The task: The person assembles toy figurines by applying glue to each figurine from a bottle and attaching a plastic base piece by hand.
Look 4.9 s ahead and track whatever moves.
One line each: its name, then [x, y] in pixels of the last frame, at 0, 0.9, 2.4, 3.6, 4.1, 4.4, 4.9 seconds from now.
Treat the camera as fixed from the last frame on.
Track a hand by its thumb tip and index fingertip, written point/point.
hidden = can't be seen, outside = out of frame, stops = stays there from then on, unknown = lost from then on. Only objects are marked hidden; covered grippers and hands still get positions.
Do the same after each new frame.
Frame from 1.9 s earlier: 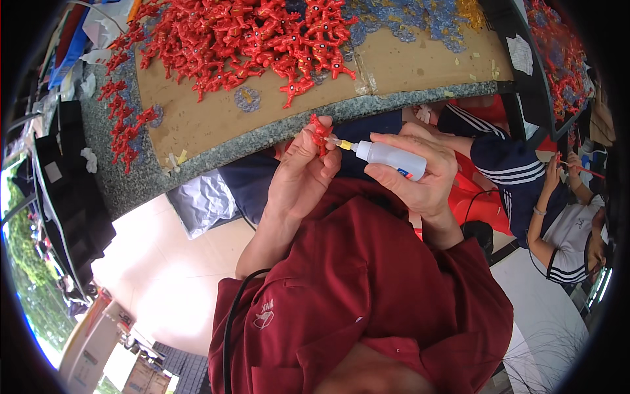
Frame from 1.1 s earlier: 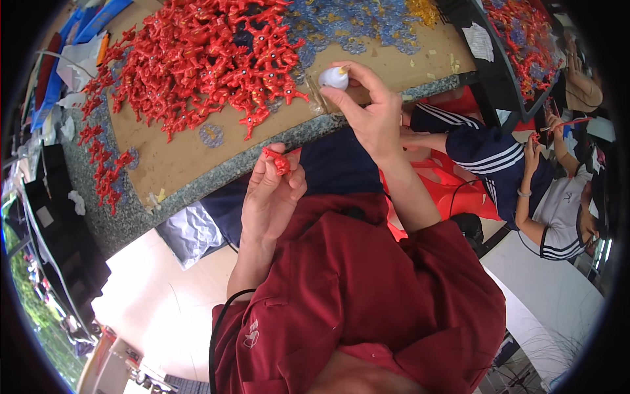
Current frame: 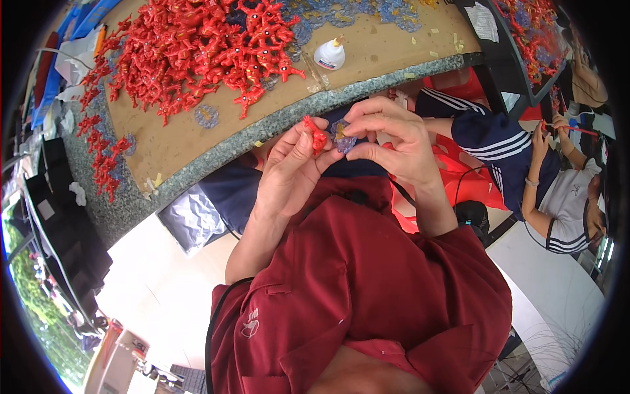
red toy figurine: [315, 135] [321, 151] [319, 169] [115, 162] [89, 151] [66, 161] [82, 152]
translucent blue plastic base: [343, 136] [343, 156] [338, 183] [131, 147] [113, 144] hidden hidden
left hand: [298, 134]/[321, 122] [318, 154]/[318, 141] [324, 185]/[318, 170] [132, 151]/[114, 154] [107, 134]/[94, 134] [72, 146]/[70, 151] [73, 155]/[66, 157]
right hand: [352, 152]/[350, 131] [348, 159]/[346, 140] [333, 194]/[343, 168] [375, 107]/[376, 93] [392, 100]/[388, 91] [403, 97]/[399, 90] [397, 93]/[395, 82]

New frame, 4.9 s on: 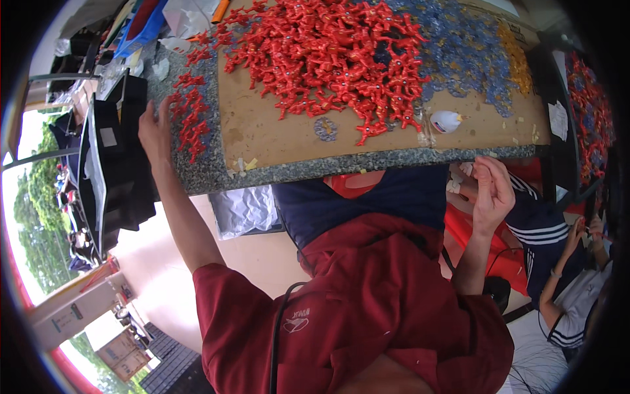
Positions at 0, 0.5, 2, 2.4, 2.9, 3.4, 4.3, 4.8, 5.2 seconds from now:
white glue bottle with yellow nozzle: [445, 121] [445, 121] [420, 165] [437, 188] [427, 196] [432, 197] [455, 119] [447, 119] [447, 119]
red toy figurine: hidden hidden [381, 173] [363, 171] [365, 171] [368, 171] [376, 174] stops
left hand: [165, 99]/[155, 97] [321, 134]/[332, 123] [382, 190]/[371, 163] [348, 167]/[366, 154] [354, 167]/[371, 155] [355, 169]/[374, 154] [367, 175]/[378, 162] stops
right hand: [480, 167]/[482, 158] [434, 138]/[452, 110] [397, 174]/[401, 148] [419, 196]/[434, 166] [410, 203]/[422, 176] [415, 203]/[426, 179] [446, 129]/[460, 113] [464, 94]/[467, 85] [458, 103]/[465, 93]

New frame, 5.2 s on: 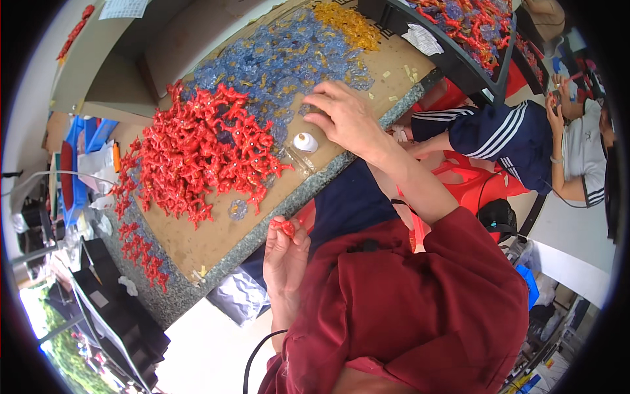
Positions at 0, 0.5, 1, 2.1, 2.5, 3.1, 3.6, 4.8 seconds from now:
red toy figurine: [285, 228] [300, 219] [320, 210] [318, 216] [316, 217] [317, 220] [313, 232] [311, 238]
translucent blue plastic base: [306, 108] [354, 155] [336, 198] [339, 210] [339, 212] [338, 217] [335, 233] [340, 234]
left hand: [278, 233]/[280, 219] [293, 224]/[300, 206] [311, 212]/[321, 198] [318, 221]/[312, 214] [316, 221]/[311, 216] [319, 222]/[314, 218] [321, 238]/[311, 234] [325, 239]/[317, 234]
right hand: [313, 114]/[312, 100] [349, 168]/[349, 145] [348, 203]/[333, 189] [350, 203]/[341, 195] [349, 207]/[342, 196] [342, 220]/[334, 203] [335, 237]/[330, 221] [335, 241]/[329, 226]

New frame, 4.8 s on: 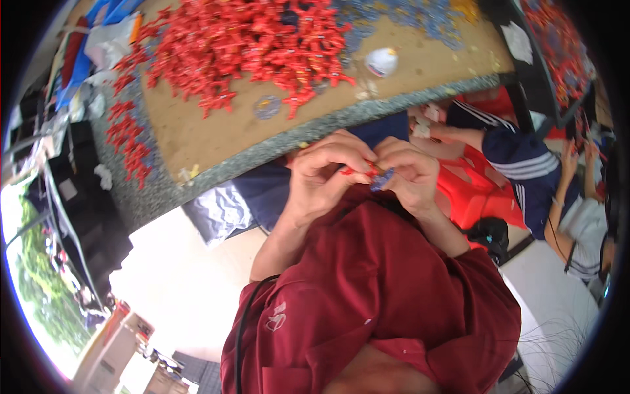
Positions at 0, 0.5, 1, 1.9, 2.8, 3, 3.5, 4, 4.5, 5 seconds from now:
white glue bottle with yellow nozzle: [381, 62] [381, 62] [381, 62] [409, 80] [368, 125] [366, 126] [381, 152] [379, 153] [386, 155] [403, 55]
red toy figurine: [362, 170] [151, 198] [148, 182] stops
translucent blue plastic base: [382, 179] [167, 194] [162, 178] stops
red toy figurine: [297, 99] [297, 99] [297, 99] [302, 93] [336, 139] [321, 151] [307, 145] [309, 145] stops
left hand: [370, 177]/[364, 168] [161, 183]/[151, 185] [192, 156]/[180, 150] [308, 113]/[304, 96] [331, 152]/[327, 136] [314, 153]/[315, 131] [288, 145]/[306, 121] [291, 145]/[309, 120] [301, 146]/[317, 118] [299, 149]/[311, 130]
right hand: [373, 185]/[377, 166] [420, 122]/[416, 108] [421, 100]/[422, 85] [396, 87]/[407, 68] [342, 140]/[344, 114] [350, 141]/[353, 113] [365, 165]/[374, 127] [366, 164]/[370, 133] [374, 165]/[378, 134] [395, 68]/[408, 49]

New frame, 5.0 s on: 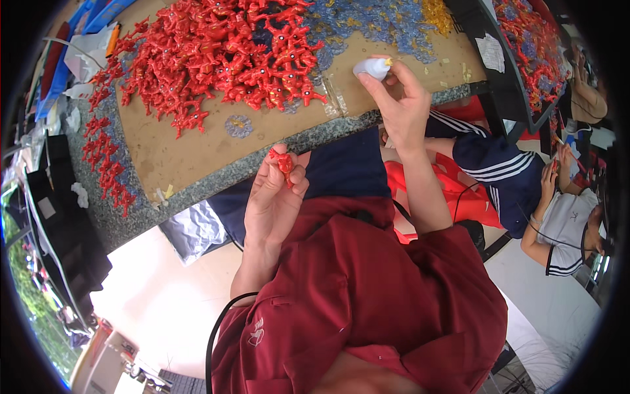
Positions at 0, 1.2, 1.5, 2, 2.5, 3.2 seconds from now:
red toy figurine: [283, 164] [271, 169] [281, 170] [295, 183] [304, 189] [302, 190]
translucent blue plastic base: [238, 126] [289, 173] [304, 184] [317, 180] [321, 191] [322, 206]
left hand: [269, 167]/[281, 147] [258, 178]/[261, 156] [273, 177]/[278, 158] [295, 189]/[286, 180] [303, 192]/[297, 186] [309, 202]/[305, 195]
right hand: [365, 82]/[378, 63] [304, 182]/[292, 167] [318, 180]/[306, 169] [323, 177]/[316, 165] [326, 193]/[318, 173] [321, 211]/[322, 193]

